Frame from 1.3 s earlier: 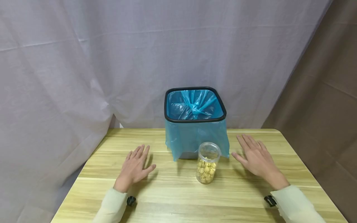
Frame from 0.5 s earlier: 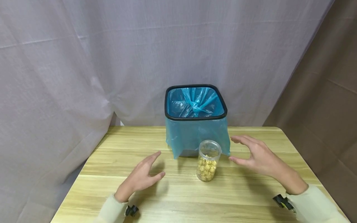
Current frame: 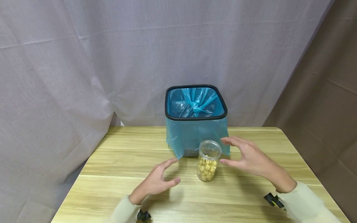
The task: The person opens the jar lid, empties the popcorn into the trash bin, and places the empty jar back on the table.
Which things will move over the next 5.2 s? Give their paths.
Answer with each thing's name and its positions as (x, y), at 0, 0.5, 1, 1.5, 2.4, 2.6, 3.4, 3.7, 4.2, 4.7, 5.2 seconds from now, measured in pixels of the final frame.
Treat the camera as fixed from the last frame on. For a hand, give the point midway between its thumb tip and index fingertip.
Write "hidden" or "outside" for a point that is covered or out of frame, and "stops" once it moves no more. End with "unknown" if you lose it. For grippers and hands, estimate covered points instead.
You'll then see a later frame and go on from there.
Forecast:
clear plastic jar: (208, 163) (208, 163) (208, 162) (207, 162) (197, 161) (195, 161) (188, 165) (187, 165) (186, 169) stops
clear round jar lid: (210, 149) (210, 149) (210, 149) (210, 149) (207, 154) (206, 155) (205, 158) (204, 159) (203, 164) stops
yellow popcorn: (207, 169) (207, 169) (207, 168) (205, 167) (192, 163) (190, 163) (183, 167) (182, 167) (181, 171) stops
left hand: (185, 168) (200, 166) (213, 162) (218, 161) (206, 161) (202, 162) (197, 168) (196, 167) (196, 174) stops
right hand: (225, 150) (220, 150) (216, 150) (213, 150) (211, 155) (210, 156) (207, 160) (205, 162) stops

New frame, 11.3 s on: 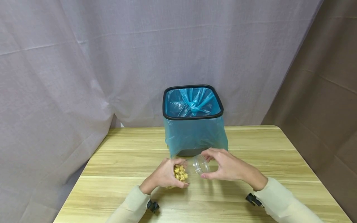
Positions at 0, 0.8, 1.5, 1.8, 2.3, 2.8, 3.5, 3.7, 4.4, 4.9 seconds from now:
clear plastic jar: (184, 170) (177, 170) (166, 170) (161, 168) (149, 164) (138, 149) (137, 118) (139, 111) (147, 100) (151, 97)
clear round jar lid: (202, 165) (207, 166) (213, 177) stops
yellow popcorn: (180, 173) (173, 172) (161, 173) (156, 172) (144, 167) (132, 153) (130, 121) (131, 114) (144, 105) (149, 101)
left hand: (194, 174) (187, 174) (175, 172) (171, 171) (159, 166) (148, 152) (144, 124) (146, 116) (150, 104) (153, 101)
right hand: (206, 165) (212, 167) (218, 176) (219, 177) (223, 170) (238, 142) (226, 104) (221, 101) (218, 104) unknown

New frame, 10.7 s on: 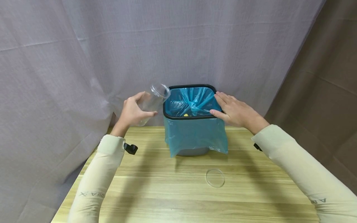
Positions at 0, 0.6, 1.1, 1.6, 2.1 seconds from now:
clear plastic jar: (152, 105) (146, 117) (145, 130) (149, 140) (150, 142)
left hand: (160, 105) (157, 117) (156, 129) (159, 137) (160, 140)

